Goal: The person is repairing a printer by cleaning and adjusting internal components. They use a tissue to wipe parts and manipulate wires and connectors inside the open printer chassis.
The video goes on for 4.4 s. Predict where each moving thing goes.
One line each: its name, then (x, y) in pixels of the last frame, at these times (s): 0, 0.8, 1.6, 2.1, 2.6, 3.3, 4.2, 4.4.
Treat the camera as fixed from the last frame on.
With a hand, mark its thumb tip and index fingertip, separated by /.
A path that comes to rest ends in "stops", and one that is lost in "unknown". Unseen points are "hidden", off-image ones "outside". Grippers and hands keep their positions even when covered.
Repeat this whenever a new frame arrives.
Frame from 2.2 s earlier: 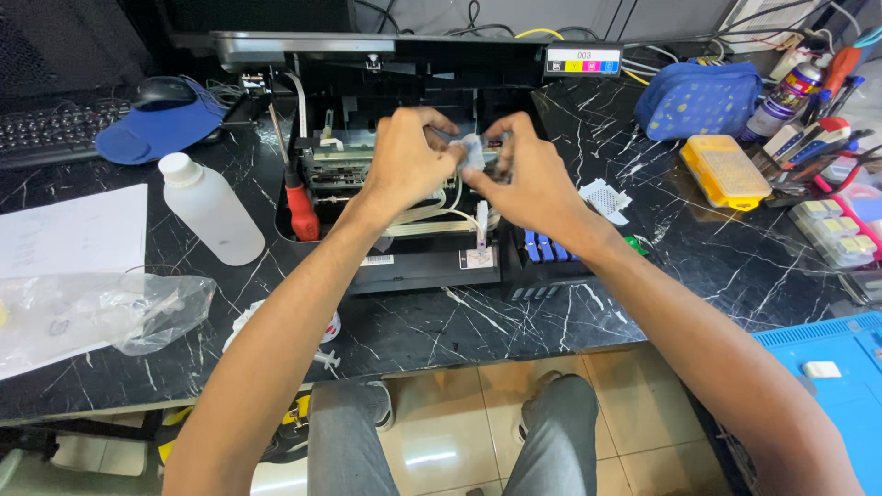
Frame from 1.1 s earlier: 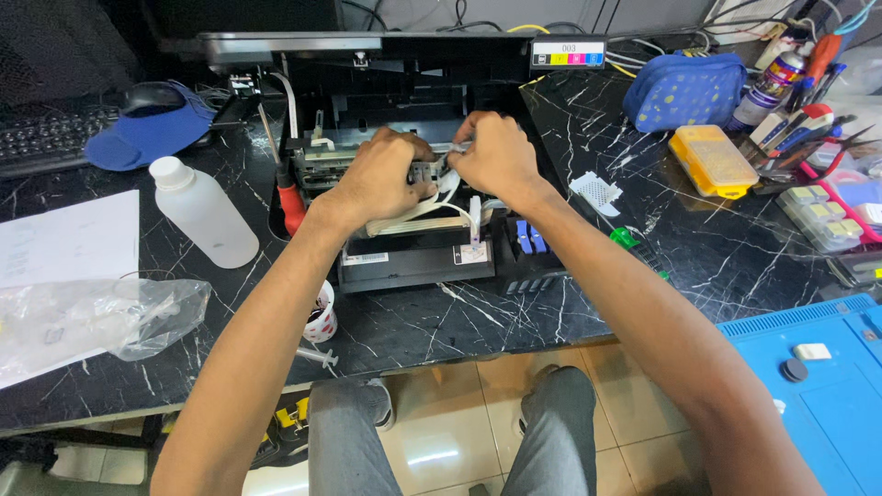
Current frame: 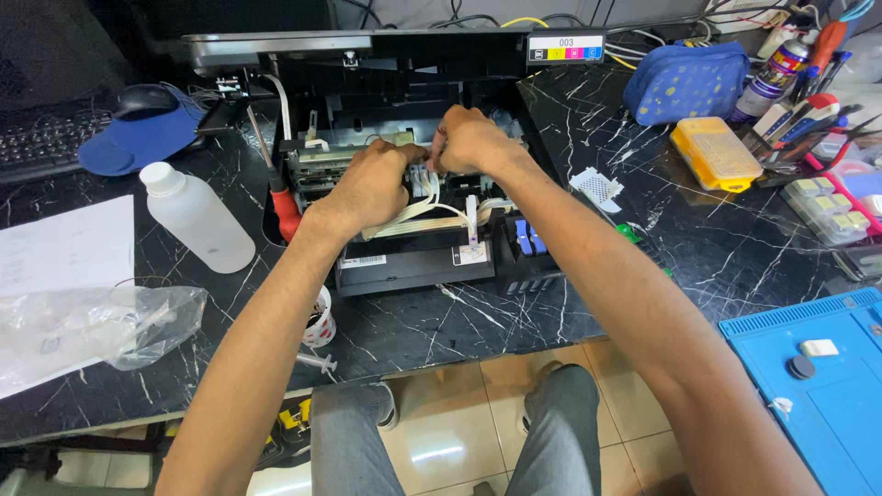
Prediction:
magenta ink damper: (471, 214) (471, 214) (468, 228) (473, 199) (465, 174) (451, 173) (441, 177) (443, 180)
bundle of white ink tubes: (411, 211) (431, 218) (367, 225) (365, 224) (438, 223) (427, 211) stops
left hand: (401, 187)/(421, 162) (411, 214)/(435, 174) (454, 228)/(451, 220) (464, 197)/(461, 192) (442, 196)/(441, 187) (420, 227)/(422, 194) (416, 228)/(419, 205) (416, 228)/(418, 206)
right hand: (441, 167)/(433, 163) (435, 163)/(470, 147) (460, 209)/(487, 222) (478, 221)/(485, 209) (475, 171)/(471, 163) (451, 147)/(462, 130) (447, 161)/(449, 141) (453, 168)/(455, 148)

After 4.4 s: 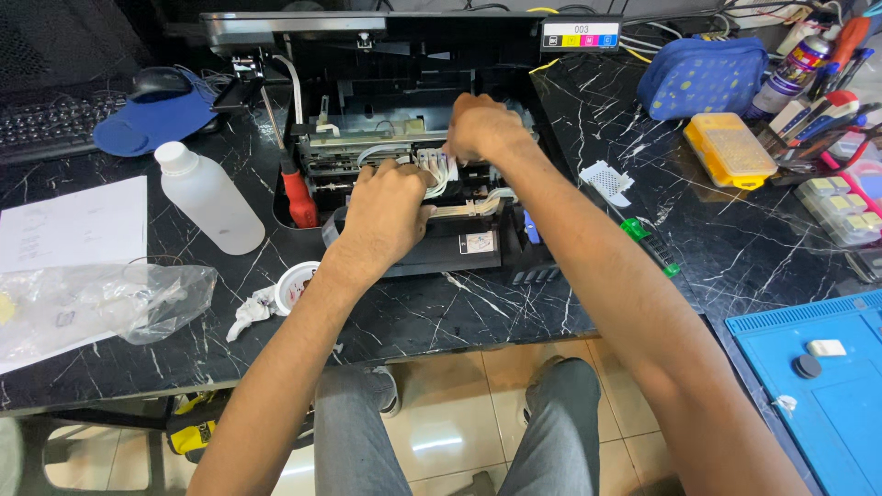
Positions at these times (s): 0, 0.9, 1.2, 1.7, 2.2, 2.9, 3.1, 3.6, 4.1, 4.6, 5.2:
crumpled white tissue: (251, 313) (251, 313) (251, 313) (243, 309) (396, 287) (481, 294) (478, 292) (475, 300) (458, 292) stops
bundle of white ink tubes: (433, 194) (412, 200) stops
left hand: (424, 211)/(427, 190) (181, 290)/(199, 271) (234, 332)/(231, 302) (224, 326)/(215, 316) (366, 305)/(381, 285) (479, 269)/(486, 272) (473, 273)/(481, 271) (475, 296)/(483, 289) (461, 240)/(472, 219) (415, 156)/(430, 158) (421, 161)/(423, 155)
right hand: (463, 153)/(465, 134) (383, 297)/(390, 278) (380, 313)/(378, 298) (385, 290)/(381, 286) (434, 299)/(435, 257) (492, 286)/(502, 279) (489, 281)/(501, 280) (509, 293)/(511, 286) (514, 207)/(507, 210) (454, 153)/(459, 152) (463, 151)/(457, 148)

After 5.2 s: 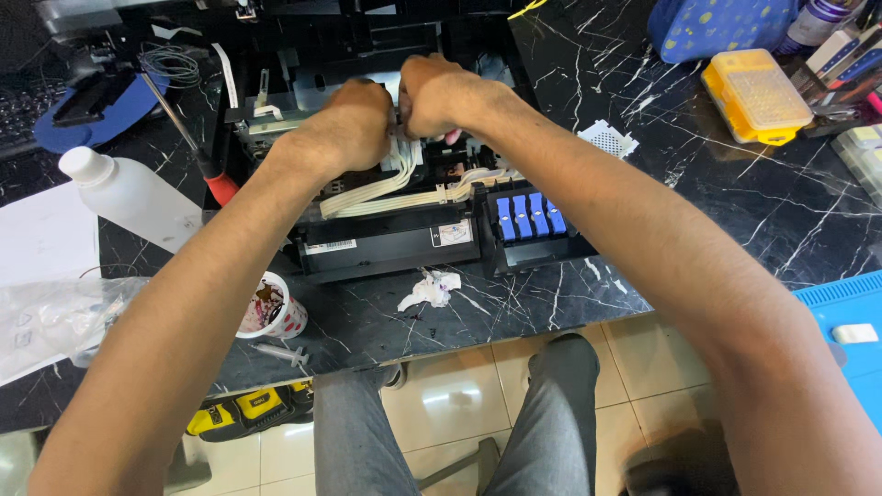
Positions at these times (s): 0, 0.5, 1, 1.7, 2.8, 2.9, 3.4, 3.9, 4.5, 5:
left hand: (375, 145)/(379, 136) (406, 150)/(384, 125) (390, 134)/(391, 140) (369, 139)/(391, 138) (383, 145)/(377, 127) (380, 144)/(382, 132) (388, 133)/(381, 132) (372, 137)/(384, 123) (398, 99)/(374, 75) (336, 135)/(342, 148)
right hand: (419, 132)/(412, 128) (395, 147)/(406, 111) (410, 133)/(402, 109) (411, 145)/(407, 101) (412, 139)/(413, 124) (409, 144)/(408, 105) (414, 130)/(411, 104) (428, 123)/(418, 114) (418, 127)/(422, 137) (399, 123)/(413, 114)

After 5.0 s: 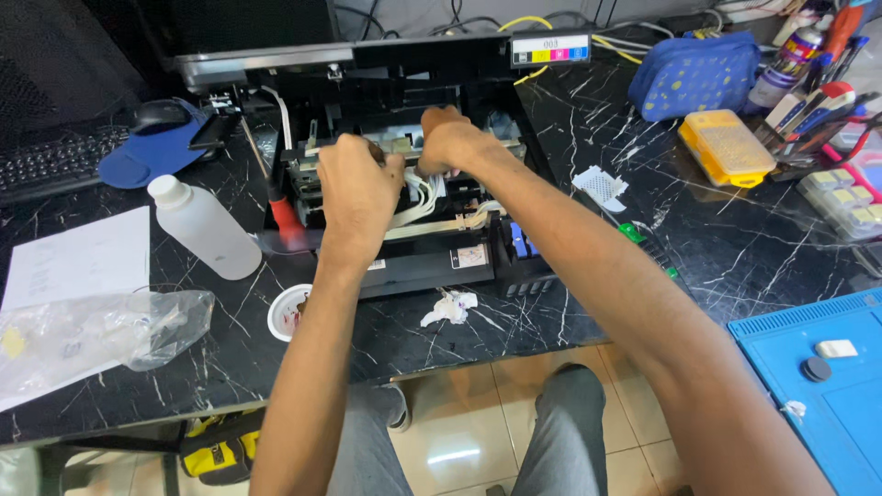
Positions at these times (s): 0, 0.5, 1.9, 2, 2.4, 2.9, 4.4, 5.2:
magenta ink damper: hidden hidden (483, 188) (486, 188) (487, 197) (473, 205) stops
cyan ink damper: hidden hidden (472, 176) (474, 175) (474, 187) (468, 188) (459, 194) (459, 199)
yellow ink damper with orange spot: (412, 178) (399, 178) (461, 153) (465, 152) (459, 153) (438, 163) (439, 175) (448, 155)
black ink damper: (399, 180) (384, 181) hidden hidden hidden hidden hidden (417, 187)
bundle of white ink tubes: (408, 215) (406, 223) (432, 219) (433, 218) (425, 221) (409, 223) (428, 215) (444, 203)
left hand: (385, 161)/(388, 172) (386, 184)/(369, 192) (464, 155)/(464, 140) (471, 158)/(470, 144) (471, 166)/(469, 153) (434, 150)/(434, 138) (437, 157)/(426, 165) (434, 179)/(431, 168)
right hand: (426, 159)/(438, 152) (414, 176)/(424, 118) (474, 189)/(478, 176) (477, 190)/(481, 177) (481, 197)/(487, 188) (484, 194)/(482, 189) (459, 185)/(465, 159) (448, 158)/(455, 138)

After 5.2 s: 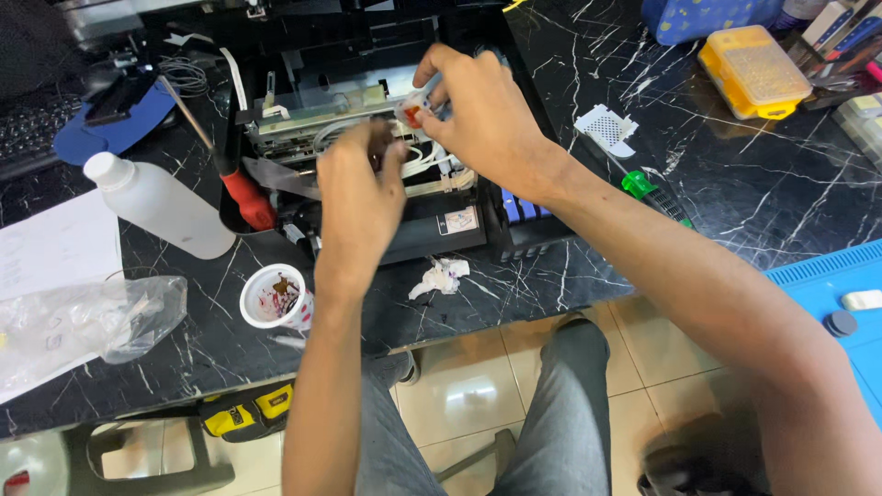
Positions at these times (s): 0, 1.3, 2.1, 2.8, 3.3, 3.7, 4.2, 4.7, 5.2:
yellow ink damper with orange spot: (418, 112) (420, 99) (443, 100) (449, 84) (456, 74) (439, 106) (429, 86) (436, 86) (421, 101)
black ink damper: (401, 152) (401, 152) hidden hidden (409, 102) (405, 100) (401, 97) (413, 92) (387, 108)
bundle of white ink tubes: (418, 169) (385, 175) (428, 154) (428, 154) (421, 151) (454, 152) (423, 158) (427, 157) (405, 163)
left hand: (401, 143)/(397, 129) (402, 190)/(403, 176) (397, 112)/(390, 119) (387, 119)/(380, 113) (396, 86)/(405, 88) (409, 97)/(402, 106) (389, 85)/(404, 75) (419, 120)/(422, 73) (399, 126)/(394, 80)
right hand: (417, 115)/(422, 90) (420, 108)/(438, 90) (443, 108)/(460, 85) (447, 91)/(463, 75) (460, 82)/(447, 69) (439, 128)/(442, 117) (440, 102)/(441, 106) (415, 97)/(426, 102) (426, 87)/(418, 99)

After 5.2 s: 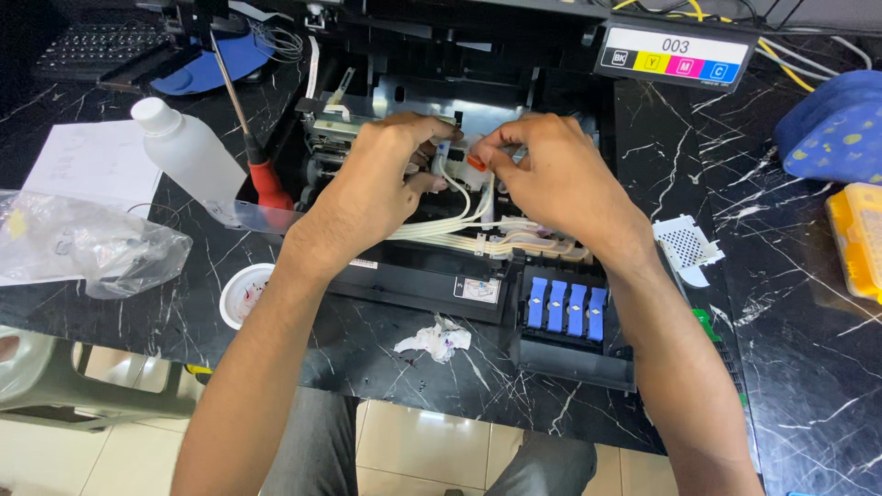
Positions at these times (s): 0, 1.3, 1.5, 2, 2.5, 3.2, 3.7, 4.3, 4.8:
yellow ink damper with orange spot: (477, 167) (498, 172) (496, 174) (483, 165) (466, 153) (466, 154) (453, 174) (442, 175) (434, 177)
black ink damper: (441, 157) (438, 176) stops
bundle of white ink tubes: (433, 229) (431, 225) (431, 226) (436, 230) (444, 223) (426, 226) (421, 230) (407, 240) (406, 239)
left hand: (444, 183)/(457, 134) (442, 191)/(446, 150) (444, 186)/(446, 155) (421, 196)/(432, 179) (436, 231)/(442, 209) (423, 231)/(432, 217) (425, 228)/(426, 224) (418, 230)/(420, 230) (414, 228)/(417, 230)
right hand: (488, 155)/(476, 162) (505, 168)/(496, 174) (504, 170)/(495, 173) (492, 159)/(485, 160) (477, 161)/(467, 154) (489, 155)/(466, 153) (481, 163)/(454, 173) (451, 169)/(441, 164) (437, 164)/(436, 162)

